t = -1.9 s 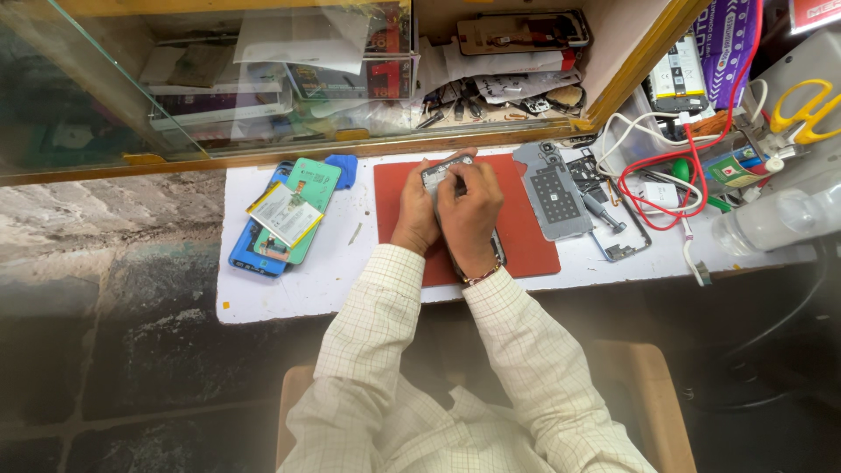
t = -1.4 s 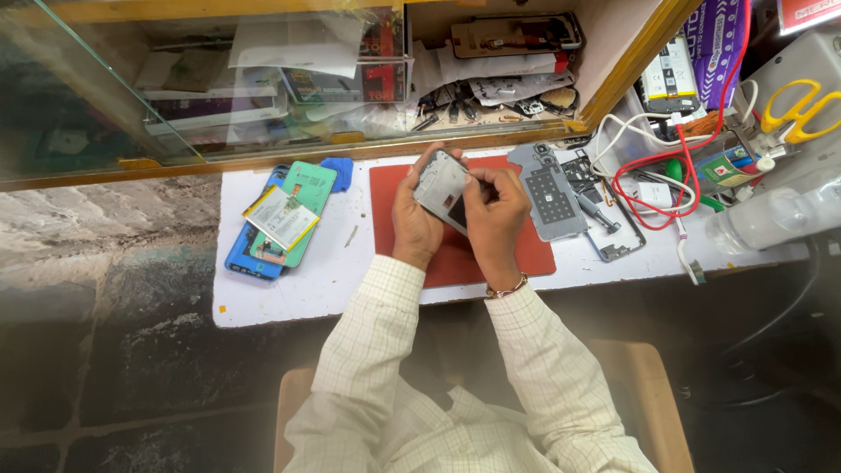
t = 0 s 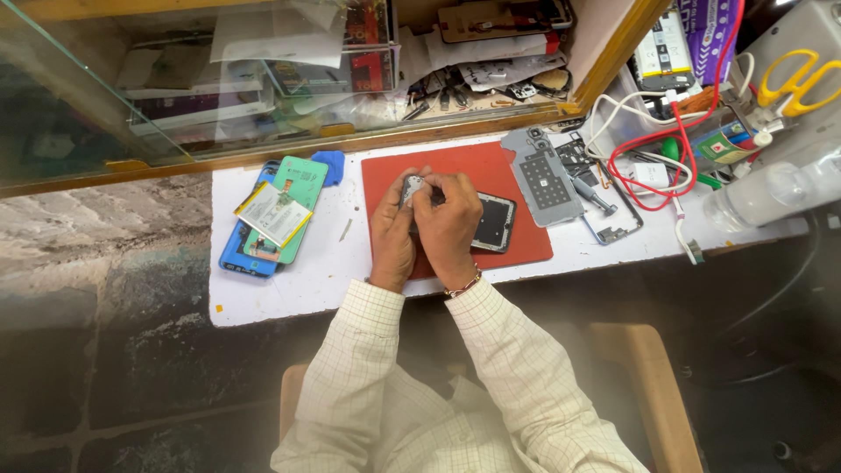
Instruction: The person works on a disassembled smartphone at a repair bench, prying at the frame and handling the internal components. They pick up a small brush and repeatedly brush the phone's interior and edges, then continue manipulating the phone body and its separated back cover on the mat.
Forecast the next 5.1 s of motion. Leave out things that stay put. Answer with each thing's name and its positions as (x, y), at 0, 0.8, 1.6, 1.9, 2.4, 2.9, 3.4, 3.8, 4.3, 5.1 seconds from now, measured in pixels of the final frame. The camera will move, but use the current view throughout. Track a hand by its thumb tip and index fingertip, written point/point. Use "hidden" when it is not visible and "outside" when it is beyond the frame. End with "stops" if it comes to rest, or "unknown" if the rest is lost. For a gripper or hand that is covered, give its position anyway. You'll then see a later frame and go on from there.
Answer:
small metal blade: hidden hidden hidden hidden hidden (516, 192) (679, 217) outside hidden hidden
left hand: (413, 197)/(415, 169) (416, 222)/(414, 192) (415, 224)/(416, 196) (419, 230)/(416, 197) (426, 232)/(417, 196) (431, 232)/(422, 195) (433, 236)/(426, 202) (442, 232)/(433, 198) (437, 232)/(429, 196) (408, 226)/(398, 189)
right hand: (423, 185)/(428, 182) (424, 214)/(427, 210) (417, 214)/(422, 211) (429, 214)/(433, 207) (466, 202)/(468, 199) (514, 189)/(516, 185) (524, 200)/(528, 200) outside unknown

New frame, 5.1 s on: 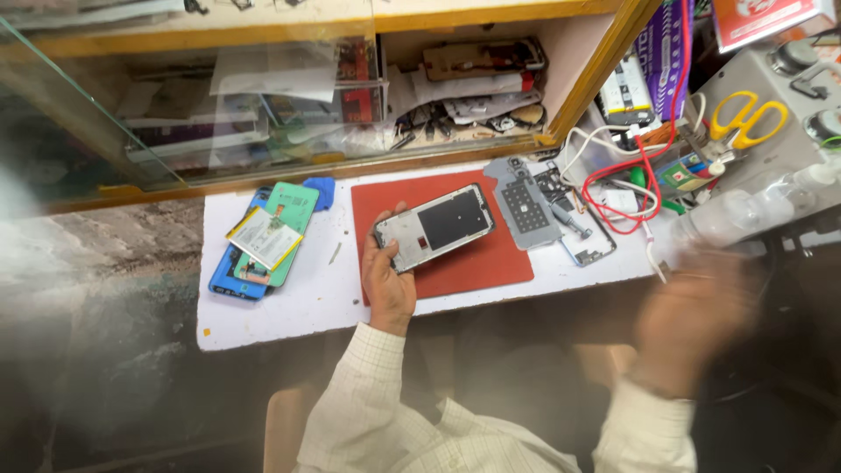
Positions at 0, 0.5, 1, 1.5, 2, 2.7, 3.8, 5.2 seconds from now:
disassembled smartphone frame: (434, 229) (446, 233) (418, 228) (428, 225) (425, 225) (419, 224) (412, 220) (406, 236)
white and purple toothbrush: (649, 242) (649, 242) (649, 242) (670, 241) (693, 241) (472, 400) (408, 226) (545, 404)
small metal blade: hidden hidden (466, 201) (463, 222) stops
left hand: (396, 248)/(387, 213) (397, 260)/(391, 228) (405, 192)/(410, 169) (381, 181)/(422, 167) (373, 182)/(415, 165) (363, 183)/(410, 159) (359, 185)/(404, 161) (370, 223)/(414, 182)
right hand: (706, 264)/(704, 253) (475, 209)/(475, 203) (462, 203)/(462, 199) (618, 229)/(625, 210) (712, 265)/(725, 261) (480, 426)/(464, 393) (437, 264)/(422, 230) (582, 418)/(547, 402)

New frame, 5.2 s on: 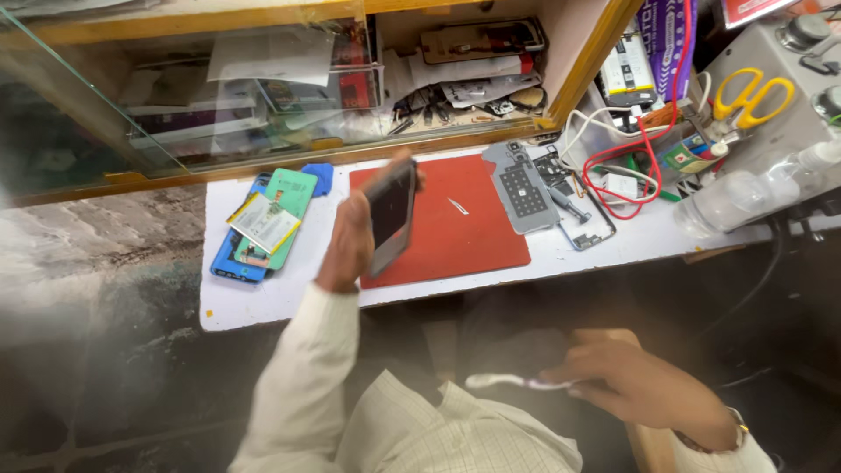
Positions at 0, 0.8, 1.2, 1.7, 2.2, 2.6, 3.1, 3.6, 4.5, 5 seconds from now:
disassembled smartphone frame: (390, 214) (379, 343) (351, 225) (381, 199) (431, 198) (425, 197) stops
white and purple toothbrush: (536, 384) (504, 361) (477, 189) (453, 190) (689, 214) (710, 213) outside outside outside outside
clear plastic spray bottle: (742, 197) (742, 197) (742, 197) (742, 197) (742, 197) (742, 197) (742, 197) (742, 197) (762, 189) (769, 186)
left hand: (352, 200)/(398, 162) (464, 381)/(453, 293) (294, 218)/(337, 151) (319, 180)/(361, 137) (376, 160)/(427, 141) (369, 153)/(426, 141) stops
right hand: (567, 394)/(532, 379) (539, 370)/(508, 354) (463, 222)/(477, 218) (465, 207)/(474, 207) (667, 225)/(672, 231) (694, 228)/(690, 216) outside outside outside outside

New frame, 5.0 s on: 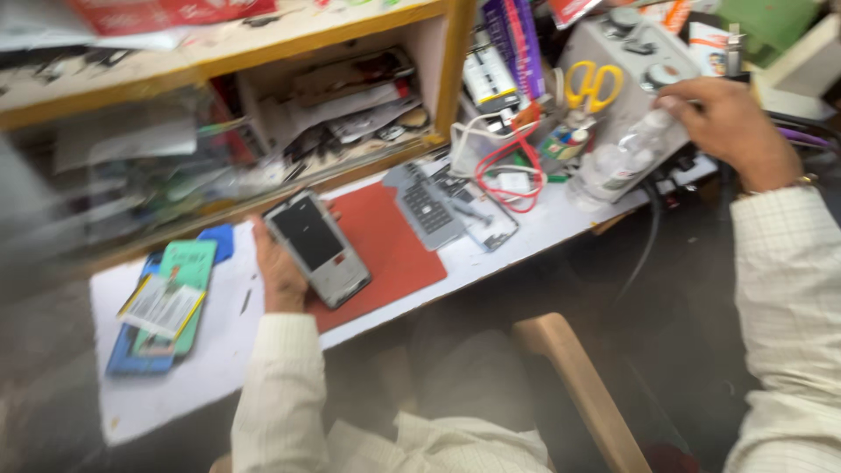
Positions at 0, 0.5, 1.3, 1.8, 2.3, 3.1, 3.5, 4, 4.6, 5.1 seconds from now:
disassembled smartphone frame: (317, 248) (307, 249) (298, 249) (297, 246) (300, 252) (300, 254) (296, 248) (296, 246) (297, 254) (296, 254)
white and purple toothbrush: (775, 130) (462, 422) (316, 244) (293, 265) (369, 319) (332, 245) (294, 253) (281, 255) (382, 290) (349, 324)
clear plastic spray bottle: (622, 160) (598, 175) stops
left hand: (246, 217)/(303, 190) (235, 221)/(287, 189) (233, 226)/(276, 191) (228, 224)/(274, 190) (228, 228)/(273, 193) (227, 227)/(271, 195) (226, 228)/(267, 194) (228, 228)/(270, 192) (225, 232)/(265, 196) (224, 232)/(263, 196)
right hand: (669, 101)/(670, 97) (474, 352)/(458, 357) (321, 274)/(304, 238) (316, 283)/(294, 258) (398, 344)/(378, 311) (356, 266)/(337, 236) (314, 268)/(293, 240) (309, 273)/(287, 248) (403, 324)/(385, 290) (382, 343)/(358, 312)

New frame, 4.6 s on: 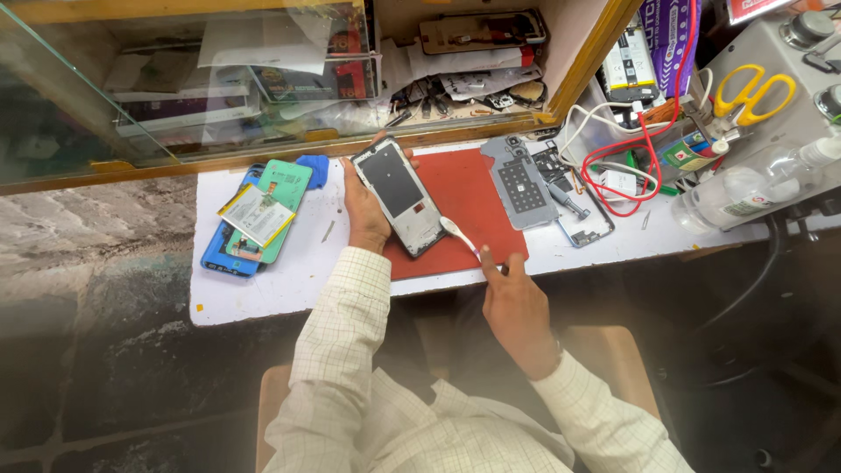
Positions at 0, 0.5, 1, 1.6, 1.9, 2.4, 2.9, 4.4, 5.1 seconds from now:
white and purple toothbrush: (477, 254) (437, 278) (414, 180) (417, 182) (443, 189) (476, 266) (434, 280) (448, 222) (440, 289)
right hand: (489, 293)/(481, 255) (464, 305)/(450, 269) (415, 211)/(407, 176) (432, 210)/(425, 175) (463, 219)/(452, 186) (493, 304)/(479, 266) (454, 309)/(445, 271) (447, 260)/(439, 227) (460, 320)/(451, 285)

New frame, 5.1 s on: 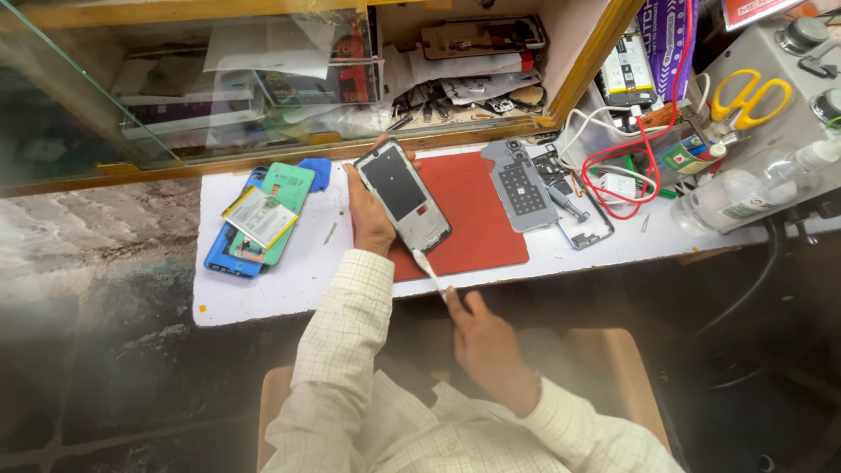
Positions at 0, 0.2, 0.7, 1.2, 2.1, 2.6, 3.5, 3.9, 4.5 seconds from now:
white and purple toothbrush: (442, 289) (441, 290) (395, 216) (403, 185) (428, 172) (470, 244) (434, 271) (428, 200) (393, 202)
right hand: (462, 320)/(452, 285) (455, 322)/(445, 287) (413, 250)/(401, 216) (412, 217)/(403, 185) (445, 202)/(436, 168) (489, 271)/(479, 237) (458, 295)/(450, 256) (429, 242)/(423, 206) (417, 222)/(410, 187)

